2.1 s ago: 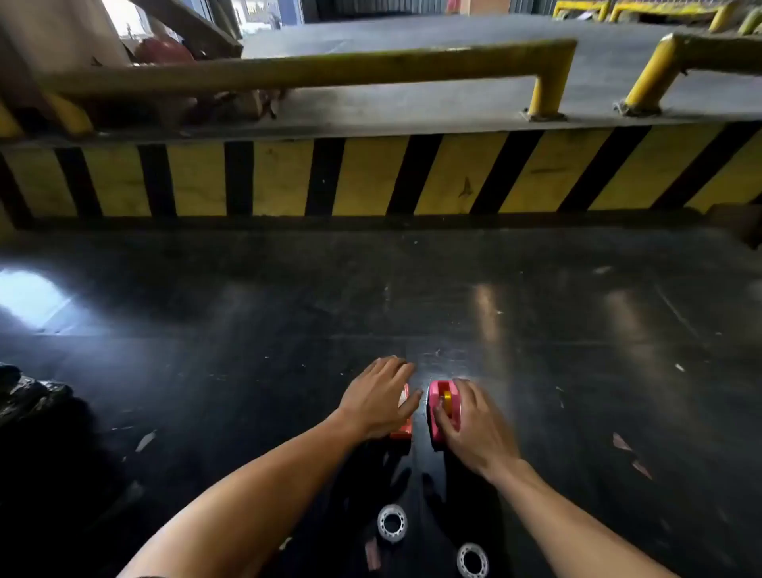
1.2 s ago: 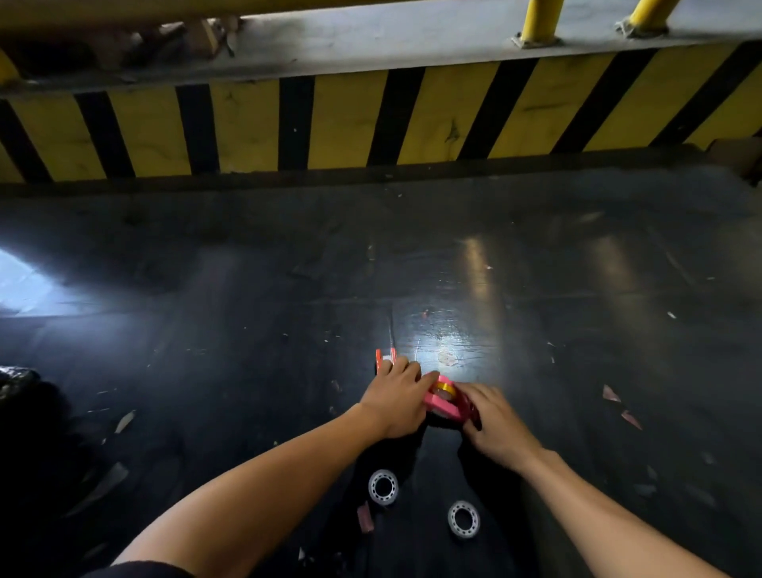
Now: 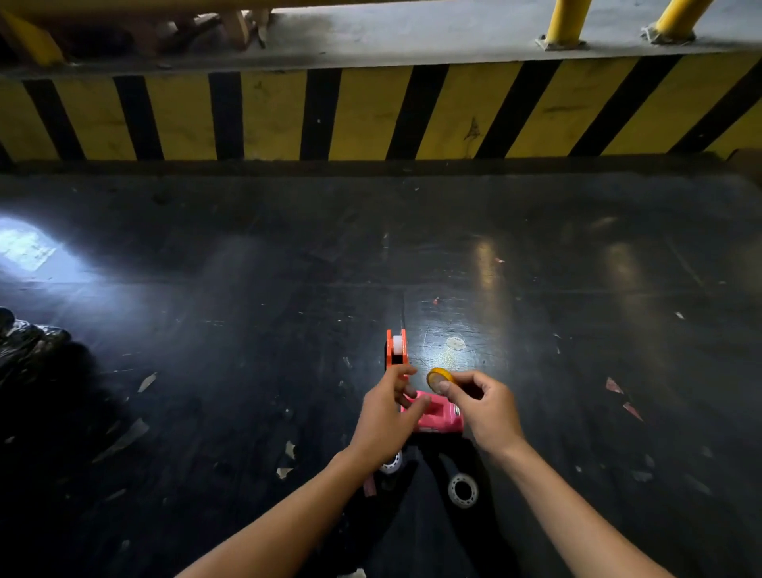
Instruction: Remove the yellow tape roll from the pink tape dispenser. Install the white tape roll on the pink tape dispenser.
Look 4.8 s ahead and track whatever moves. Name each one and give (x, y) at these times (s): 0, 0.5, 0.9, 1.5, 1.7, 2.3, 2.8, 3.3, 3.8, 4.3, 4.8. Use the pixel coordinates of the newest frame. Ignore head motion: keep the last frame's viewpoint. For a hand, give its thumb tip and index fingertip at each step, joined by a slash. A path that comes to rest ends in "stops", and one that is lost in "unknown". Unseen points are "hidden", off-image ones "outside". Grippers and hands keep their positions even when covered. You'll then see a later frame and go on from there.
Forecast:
pink tape dispenser: (437, 415) (437, 415) (437, 415) (437, 415) (437, 415) (437, 415) (437, 415) (437, 415) (437, 415) (437, 415) (421, 419)
yellow tape roll: (439, 380) (451, 396) (496, 461) stops
white tape roll: (463, 490) (463, 490) (463, 490) (454, 488) (431, 424) (422, 373) (418, 373) (419, 372) (419, 373) (435, 390) (424, 404)
clear plastic tape spool: (437, 381) (435, 400) (415, 419) (409, 412) (407, 402) (414, 372) (412, 373) (418, 373) (418, 374) (434, 392) hidden
left hand: (429, 399)/(418, 371) (442, 402)/(431, 389) (418, 418)/(417, 413) (411, 408)/(409, 402) (407, 400)/(407, 393) (410, 378)/(411, 364) (414, 373)/(410, 364) (416, 376)/(409, 360) (423, 379)/(410, 363) (419, 401)/(417, 374) (415, 408)/(420, 390)
right hand: (437, 383)/(441, 384) (457, 401)/(452, 397) (495, 478)/(496, 469) (447, 497)/(444, 473) (431, 432)/(422, 411) (424, 383)/(418, 354) (427, 381)/(416, 352) (439, 373)/(428, 361) (425, 380)/(425, 360) (439, 395)/(435, 381) (433, 410)/(424, 401)

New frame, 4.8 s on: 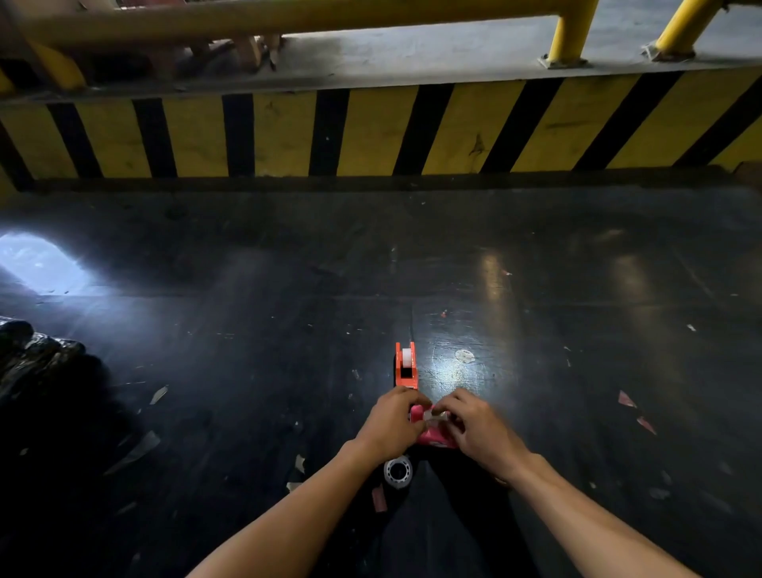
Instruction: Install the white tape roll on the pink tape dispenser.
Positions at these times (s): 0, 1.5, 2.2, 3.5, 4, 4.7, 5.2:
pink tape dispenser: (433, 431) (440, 439) (448, 437) stops
white tape roll: (433, 417) (436, 426) stops
left hand: (424, 421)/(429, 403) (433, 428)/(428, 415) (437, 433)/(433, 421) (443, 430)/(436, 419) (437, 427)/(431, 414) (440, 426)/(440, 419) (445, 426)/(439, 422)
right hand: (443, 423)/(434, 414) (448, 426)/(445, 412) (487, 429)/(484, 422) (480, 427)/(476, 411) (478, 426)/(475, 412) (481, 427)/(478, 414) (480, 434)/(483, 423)

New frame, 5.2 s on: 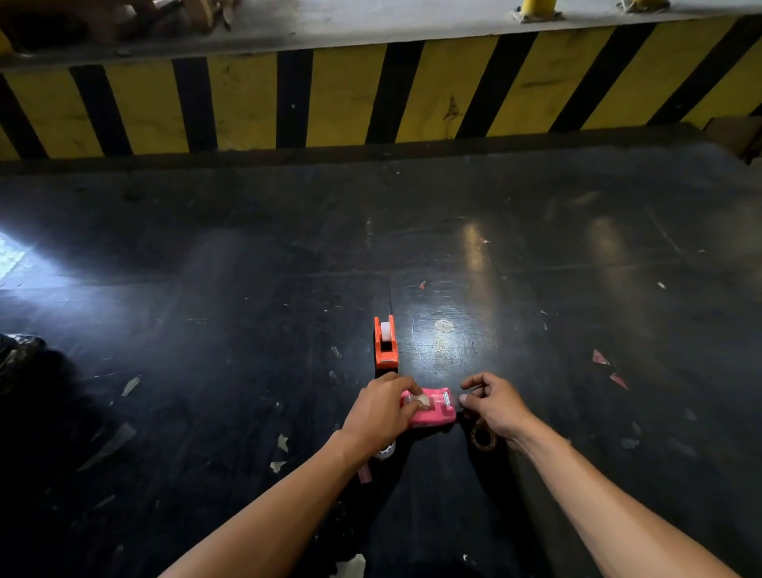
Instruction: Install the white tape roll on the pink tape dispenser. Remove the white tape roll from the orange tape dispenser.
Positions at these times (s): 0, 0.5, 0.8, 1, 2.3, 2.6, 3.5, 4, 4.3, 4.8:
pink tape dispenser: (431, 409) (430, 409) (431, 409) (432, 410) (447, 328) (453, 336) stops
orange tape dispenser: (386, 342) (386, 342) (386, 342) (386, 342) (386, 342) (388, 341) (411, 378) (420, 385) (407, 386) (417, 383)
orange dispenser side cover: hidden hidden hidden hidden (379, 341) (380, 340) (386, 376) (335, 387) (332, 389) (326, 394)
white tape roll: (420, 400) (420, 402) (420, 402) (421, 402) (451, 323) stops
white tape roll: (386, 331) (386, 331) (386, 331) (386, 331) (386, 331) (387, 329) (406, 360) (413, 368) (397, 370) (370, 379)
left hand: (426, 396)/(420, 393) (420, 398)/(420, 393) (420, 400)/(421, 392) (418, 399)/(421, 389) (377, 368)/(377, 345) (383, 358)/(391, 336) (386, 363)/(383, 365) (346, 390)/(338, 390) (384, 363)/(382, 368) (382, 384)/(373, 367)
right hand: (461, 401)/(463, 390) (449, 398)/(452, 400) (452, 399)/(451, 408) (465, 410)/(448, 410) (434, 325)/(466, 308) (392, 330)/(406, 316) (408, 369)/(408, 341) (421, 379)/(416, 350) (405, 377)/(405, 350) (416, 374)/(420, 354)

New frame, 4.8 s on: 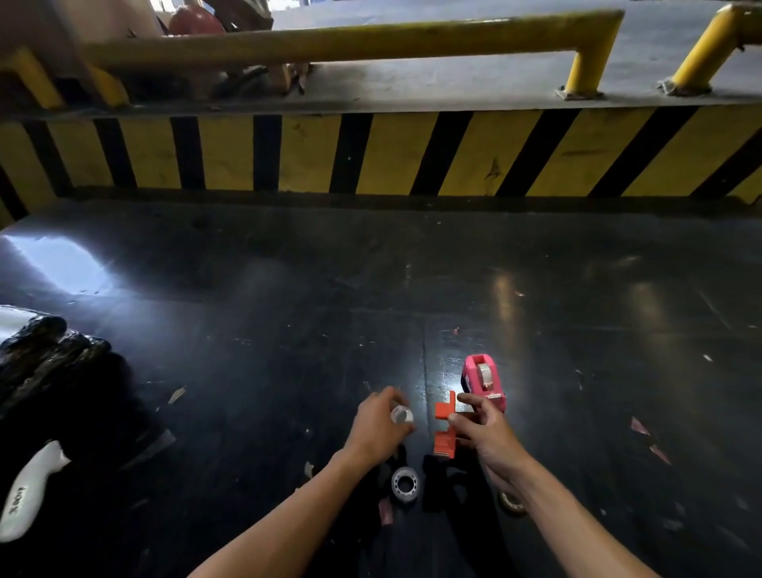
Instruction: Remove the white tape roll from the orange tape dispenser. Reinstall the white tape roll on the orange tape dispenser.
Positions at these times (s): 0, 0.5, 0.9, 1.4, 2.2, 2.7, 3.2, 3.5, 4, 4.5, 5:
orange tape dispenser: (446, 427) (457, 435) (444, 438) (435, 435) (428, 435) (426, 435) (434, 431) (434, 435) (432, 437) (444, 439) (436, 433)
orange dispenser side cover: (368, 421) (366, 423) (366, 423) (366, 423) (366, 423) (366, 423) (366, 423) (366, 423) (366, 423) (368, 417) (411, 418)
white tape roll: (405, 484) (405, 484) (408, 473) (410, 422) (402, 416) (411, 411) (419, 413) (419, 417) (432, 416) (446, 418) (437, 416)
white tape roll: (401, 416) (406, 435) stops
left hand: (411, 424)/(404, 405) (418, 460)/(414, 440) (418, 476)/(417, 446) (414, 409)/(421, 403) (399, 398)/(396, 405) (405, 397)/(405, 390) (419, 410)/(427, 415) (423, 407)/(426, 423) (407, 403)/(406, 415) (372, 423)/(355, 397) (423, 412)/(418, 380)
right hand: (447, 417)/(452, 397) (457, 424)/(462, 404) (444, 427)/(449, 407) (435, 424)/(436, 395) (430, 427)/(430, 399) (428, 427)/(439, 407) (435, 417)/(437, 393) (433, 424)/(433, 398) (437, 419)/(435, 397) (451, 423)/(449, 401) (440, 421)/(436, 397)

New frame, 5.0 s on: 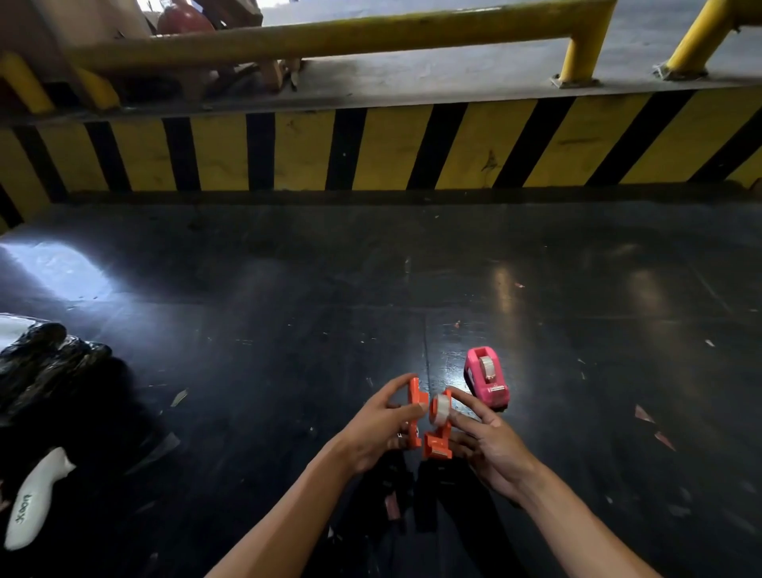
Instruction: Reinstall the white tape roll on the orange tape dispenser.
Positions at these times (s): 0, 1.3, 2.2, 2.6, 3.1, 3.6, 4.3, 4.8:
orange tape dispenser: (441, 427) (421, 440) (431, 473) (429, 463) (432, 470) (437, 468) (434, 472) (428, 449)
orange dispenser side cover: (416, 412) (411, 440) (425, 482) (427, 481) (430, 479) (435, 478) (432, 481) (422, 457)
white tape roll: (441, 410) (423, 431) (418, 468) (421, 466) (423, 464) (422, 463) (420, 464) (434, 443)
left hand: (427, 406)/(420, 375) (415, 440)/(406, 431) (427, 483)/(425, 454) (420, 474)/(426, 448) (424, 480)/(425, 443) (420, 479)/(420, 445) (406, 483)/(414, 431) (371, 457)/(361, 421)
right hand: (444, 415)/(440, 391) (421, 452)/(420, 423) (428, 463)/(439, 464) (417, 452)/(424, 450) (445, 456)/(448, 460) (470, 459)/(479, 461) (482, 448)/(468, 432) (432, 471)/(433, 443)

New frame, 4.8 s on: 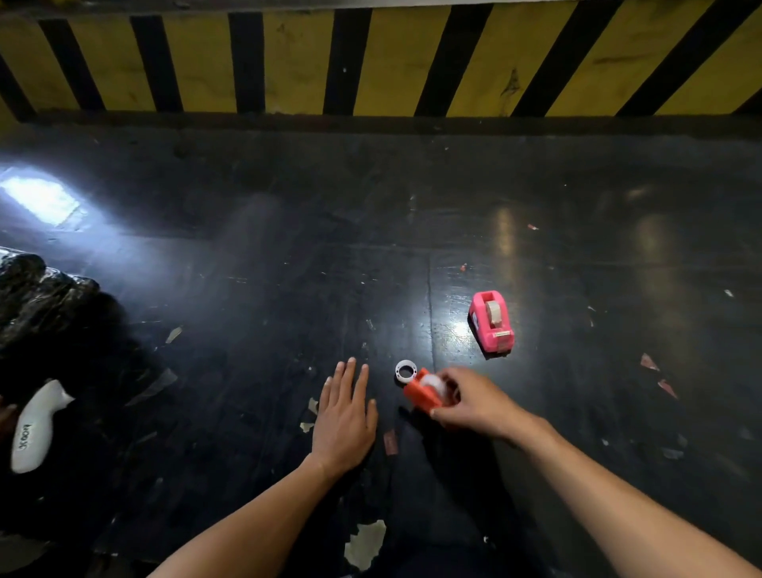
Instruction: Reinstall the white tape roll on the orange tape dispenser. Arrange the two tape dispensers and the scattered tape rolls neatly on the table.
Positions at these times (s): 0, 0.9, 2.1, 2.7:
pink tape dispenser: (492, 322) (479, 304) (490, 322) (490, 322)
orange tape dispenser: (429, 392) (435, 321) stops
orange dispenser side cover: (423, 399) (427, 321) stops
yellow tape roll: (520, 428) (520, 428) (463, 409) hidden
white tape roll: (435, 386) (436, 312) stops
white tape roll: (406, 372) (406, 372) (397, 379) (363, 333)
left hand: (371, 397)/(361, 363) (373, 401)/(362, 365) (401, 384)/(402, 358) (360, 335)/(362, 315)
right hand: (432, 413)/(433, 386) (464, 306)/(481, 283) (460, 418)/(460, 401) (389, 326)/(381, 324)

